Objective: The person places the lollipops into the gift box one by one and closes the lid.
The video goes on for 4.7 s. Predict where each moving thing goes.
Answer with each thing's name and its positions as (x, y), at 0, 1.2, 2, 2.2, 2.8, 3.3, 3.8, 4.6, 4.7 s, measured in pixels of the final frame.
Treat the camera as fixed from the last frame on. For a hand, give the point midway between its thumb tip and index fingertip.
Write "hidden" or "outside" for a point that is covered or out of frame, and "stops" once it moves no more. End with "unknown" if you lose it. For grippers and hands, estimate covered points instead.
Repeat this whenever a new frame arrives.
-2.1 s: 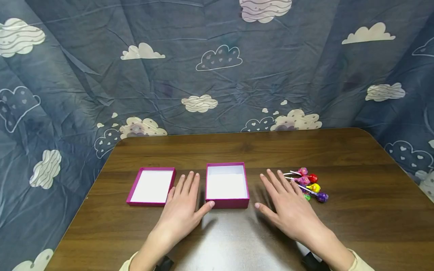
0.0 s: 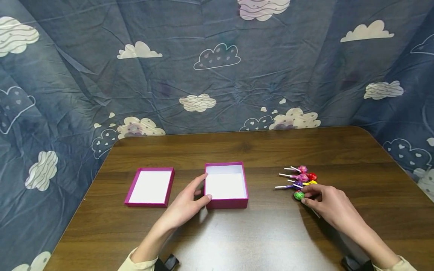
green lollipop: (301, 197) (296, 197) (281, 195) (278, 192) (267, 185) (257, 181) (247, 177) (229, 171) (226, 171)
right hand: (305, 196) (294, 195) (281, 194) (279, 192) (268, 184) (258, 179) (249, 176) (230, 171) (228, 171)

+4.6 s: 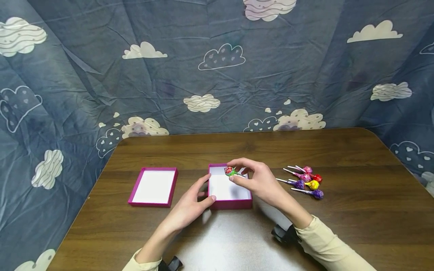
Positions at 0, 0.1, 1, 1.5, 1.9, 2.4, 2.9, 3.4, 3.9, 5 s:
green lollipop: (233, 172) (230, 172) (220, 175) stops
right hand: (234, 172) (232, 172) (223, 176) (221, 176) (221, 177) (221, 176) (222, 174) (224, 177) (242, 179) (290, 185)

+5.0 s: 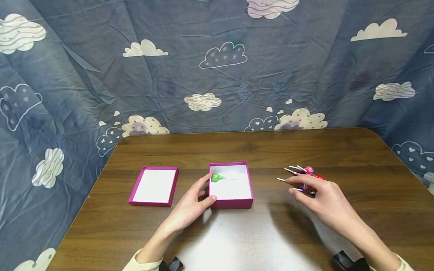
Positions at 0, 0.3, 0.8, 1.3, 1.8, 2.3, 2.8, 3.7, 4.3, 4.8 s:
purple lollipop: (316, 194) (316, 194) (316, 194) (318, 195) (316, 200) (310, 203) (306, 205) (301, 197) (298, 191) (288, 189)
right hand: (292, 186) (306, 186) (320, 188) (320, 194) (318, 201) (315, 204) (309, 207) (302, 198) (298, 192) (287, 190)

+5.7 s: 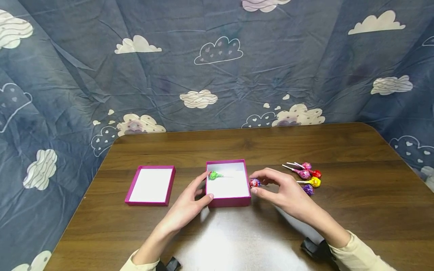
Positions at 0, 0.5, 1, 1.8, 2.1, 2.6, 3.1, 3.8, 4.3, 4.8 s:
purple lollipop: (257, 183) (239, 178) (230, 174) (220, 175) (216, 177) (214, 178) (213, 181) (213, 183) stops
right hand: (256, 184) (240, 178) (230, 174) (222, 177) (221, 180) (218, 180) (220, 180) (222, 179) (227, 176) (244, 179)

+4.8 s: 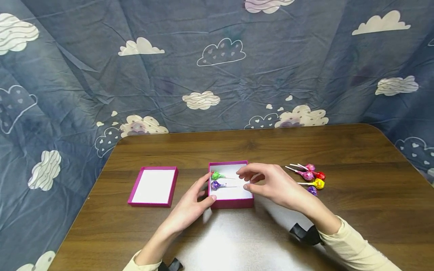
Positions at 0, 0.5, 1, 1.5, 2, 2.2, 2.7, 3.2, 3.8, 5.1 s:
purple lollipop: (311, 191) (311, 191) (311, 191) (311, 191) (311, 191) (309, 192) (309, 195) (306, 201) (302, 204) (278, 187)
right hand: (247, 180) (263, 182) (284, 182) (300, 184) (309, 190) (311, 192) (312, 197) (311, 203) (305, 208) (280, 190)

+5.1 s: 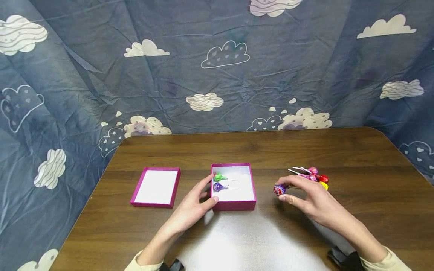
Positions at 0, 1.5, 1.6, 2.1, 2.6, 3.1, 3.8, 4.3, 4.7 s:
purple lollipop: (281, 190) (231, 180) (229, 180) (224, 186) (221, 189) (219, 192) (219, 193) (220, 194) (221, 196)
right hand: (283, 192) (233, 181) (231, 182) (227, 189) (226, 191) (223, 194) (226, 192) (228, 190) (230, 184)

